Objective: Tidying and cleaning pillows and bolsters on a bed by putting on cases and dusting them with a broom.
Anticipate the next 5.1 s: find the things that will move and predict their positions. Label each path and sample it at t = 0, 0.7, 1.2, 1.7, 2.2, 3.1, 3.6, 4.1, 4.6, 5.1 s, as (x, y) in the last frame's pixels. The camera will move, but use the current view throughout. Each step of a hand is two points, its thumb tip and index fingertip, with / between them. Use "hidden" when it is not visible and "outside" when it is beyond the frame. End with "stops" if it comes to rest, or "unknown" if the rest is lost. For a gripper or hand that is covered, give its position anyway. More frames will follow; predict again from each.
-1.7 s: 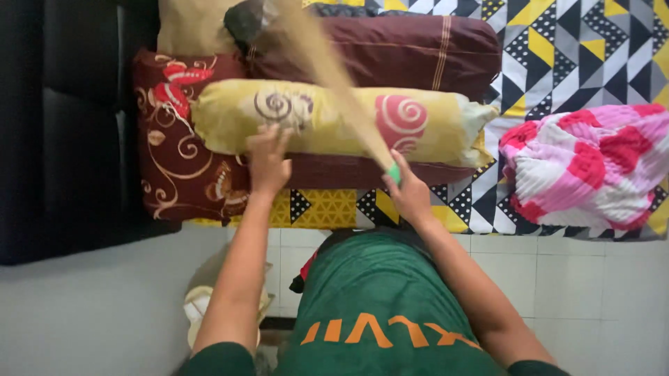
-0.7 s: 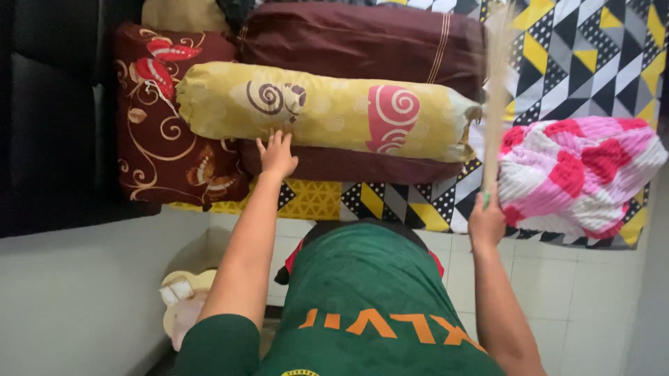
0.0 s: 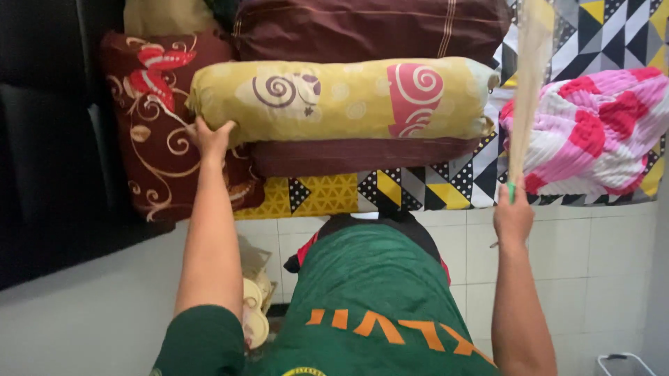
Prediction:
yellow patterned bolster: (343, 100) (351, 116) (384, 74) (383, 93) (384, 95) (382, 129) (381, 121) (375, 98) stops
straw broom with green handle: (528, 99) (463, 46) (587, 53) (329, 107) (356, 92) (471, 61) (545, 38) (367, 67) (512, 93) (501, 89)
left hand: (231, 122)/(202, 115) (242, 157)/(222, 138) (219, 128)/(215, 120) (297, 150)/(293, 117) (293, 139)/(288, 102) (276, 140)/(237, 140) (255, 117)/(234, 112) (290, 145)/(278, 115) (286, 143)/(282, 114) (290, 151)/(284, 121)
right hand: (501, 185)/(519, 174) (451, 123)/(459, 121) (514, 112)/(528, 107) (410, 177)/(408, 165) (400, 174)/(403, 156) (463, 132)/(487, 132) (487, 114)/(499, 114) (397, 151)/(415, 133) (475, 164)/(497, 151) (466, 152)/(486, 139)

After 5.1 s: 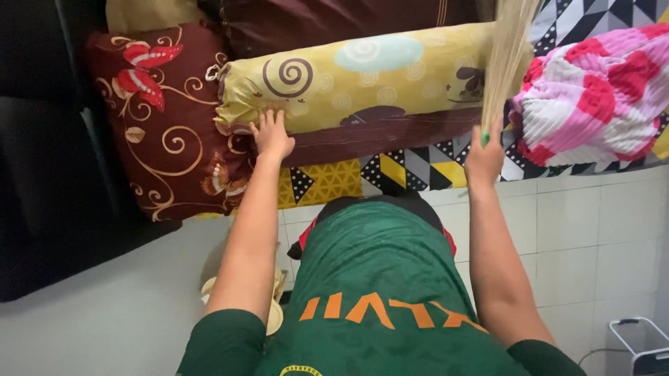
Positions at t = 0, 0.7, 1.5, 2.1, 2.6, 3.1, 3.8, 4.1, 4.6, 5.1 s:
yellow patterned bolster: (371, 77) (371, 77) (384, 119) (371, 105) (368, 80) stops
straw broom with green handle: (506, 57) (540, 60) (542, 40) (596, 23) (332, 59) (454, 59) (330, 65) (478, 51) (361, 66) (412, 50)
left hand: (289, 141)/(280, 110) (272, 105)/(262, 88) (268, 134)/(263, 148) (237, 138)/(218, 127) (279, 134)/(272, 92) (283, 138)/(273, 96) (282, 135)/(274, 98) (284, 134)/(275, 97) (282, 127)/(273, 88) (370, 140)/(369, 132)
right hand: (472, 127)/(492, 112) (493, 136)/(516, 126) (486, 101)/(499, 116) (510, 99)/(527, 96) (391, 158)/(390, 131) (440, 148)/(448, 150) (396, 149)/(406, 120) (453, 144)/(473, 124) (409, 149)/(416, 125) (409, 127)/(424, 100)

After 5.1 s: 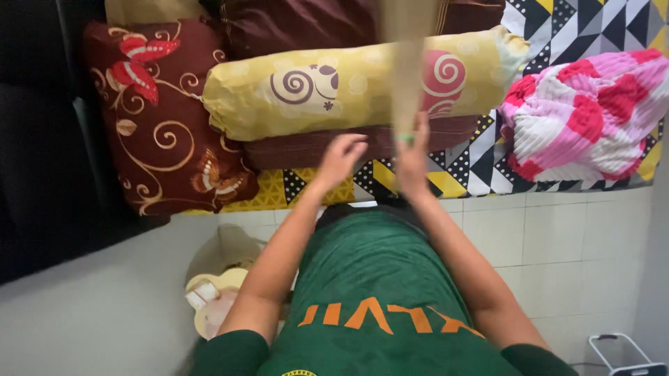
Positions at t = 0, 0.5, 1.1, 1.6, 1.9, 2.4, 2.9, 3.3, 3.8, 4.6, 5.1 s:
straw broom with green handle: (407, 63) (319, 75) (258, 128) (244, 140) (382, 101) (304, 100) (242, 138) (280, 126) (306, 116) (228, 141) (229, 136)
left hand: (362, 148)/(362, 139) (340, 149)/(329, 145) (295, 203)/(299, 214) (281, 214)/(286, 227) (335, 196)/(332, 198) (311, 193)/(313, 183) (278, 202)/(287, 211) (304, 211)/(311, 220) (315, 203)/(320, 213) (280, 203)/(290, 209) (276, 207)/(280, 213)
right hand: (401, 137)/(417, 112) (417, 97)/(421, 65) (418, 95)/(419, 63) (417, 96)/(418, 63) (416, 93)/(416, 64) (415, 78)/(413, 54) (398, 110)/(382, 71) (401, 109)/(383, 71) (400, 100)/(383, 69) (403, 102)/(385, 67) (412, 111)/(386, 70)

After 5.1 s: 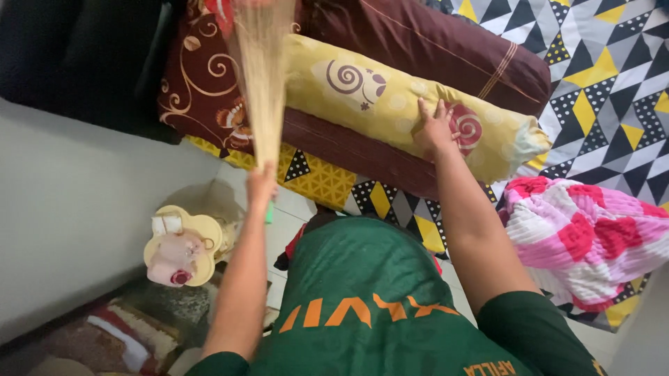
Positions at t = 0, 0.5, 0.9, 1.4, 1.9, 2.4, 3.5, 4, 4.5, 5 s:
straw broom with green handle: (264, 84) (312, 77) (406, 107) (308, 76) (243, 82) (300, 88) (376, 67) (459, 95) (531, 119) (500, 109)
left hand: (270, 162)/(271, 171) (293, 157)/(292, 168) (340, 167)/(340, 161) (285, 154)/(289, 154) (254, 168)/(257, 176) (285, 173)/(277, 183) (346, 136)/(348, 130) (343, 138)/(347, 128) (343, 132)/(346, 107) (343, 121)/(347, 104)
right hand: (423, 141)/(418, 97) (418, 138)/(419, 98) (417, 134)/(418, 120) (418, 140)/(424, 98) (418, 139)/(425, 99) (417, 135)/(428, 97) (389, 148)/(402, 134) (434, 132)/(433, 138) (479, 159)/(489, 157) (461, 176)/(480, 164)

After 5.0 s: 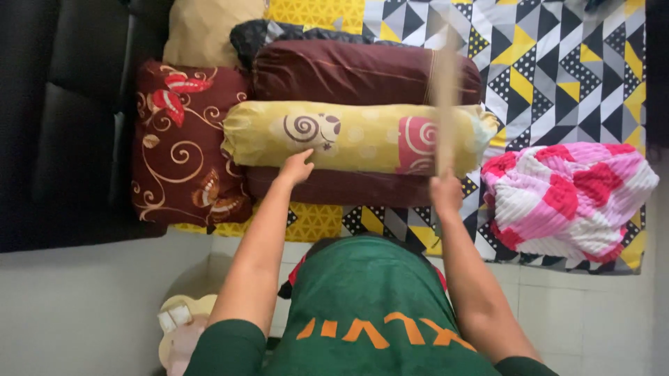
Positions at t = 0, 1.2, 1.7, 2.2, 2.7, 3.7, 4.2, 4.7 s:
yellow patterned bolster: (358, 137) (358, 137) (358, 137) (354, 129) (355, 135) (334, 124) stops
straw broom with green handle: (445, 110) (447, 130) (383, 115) (443, 99) (517, 94) (371, 108) (319, 120) (503, 142)
left hand: (312, 164)/(310, 147) (288, 158)/(307, 137) (293, 161)/(307, 139) (258, 127)/(248, 115) (251, 135)/(240, 141) (287, 139)/(277, 104) (279, 138)/(271, 105) (236, 108)/(209, 101)
right hand: (435, 178)/(447, 162) (427, 171)/(429, 176) (393, 184)/(402, 173) (431, 155)/(448, 154) (453, 148)/(467, 146) (385, 178)/(393, 165) (362, 185)/(370, 167) (453, 161)/(468, 173)

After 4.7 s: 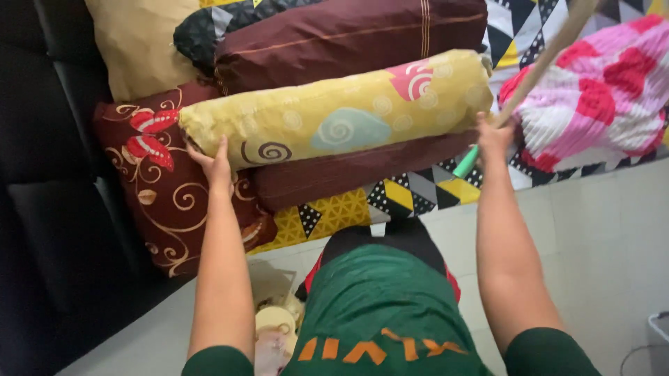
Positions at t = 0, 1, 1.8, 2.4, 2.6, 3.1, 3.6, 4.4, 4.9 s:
yellow patterned bolster: (337, 113) (345, 118) (344, 108) (341, 112) (343, 113) (363, 128) (375, 155) (364, 186) (368, 206)
straw broom with green handle: (535, 73) (451, 30) (394, 41) (313, 136) (498, 71) (323, 104) (412, 111) (488, 129) (396, 93)
left hand: (223, 138)/(190, 138) (265, 124)/(256, 104) (287, 139)/(269, 112) (264, 159)/(232, 129) (239, 127)/(231, 135) (255, 163)/(239, 157) (249, 162)/(244, 159) (274, 184)/(251, 170) (275, 213)/(259, 210)
right hand: (481, 113)/(499, 119) (456, 95)/(473, 86) (424, 120)/(438, 104) (381, 180)/(372, 166) (479, 146)/(482, 149) (380, 182)/(382, 157) (446, 187)/(452, 170) (451, 191)/(456, 190) (430, 175)/(438, 143)

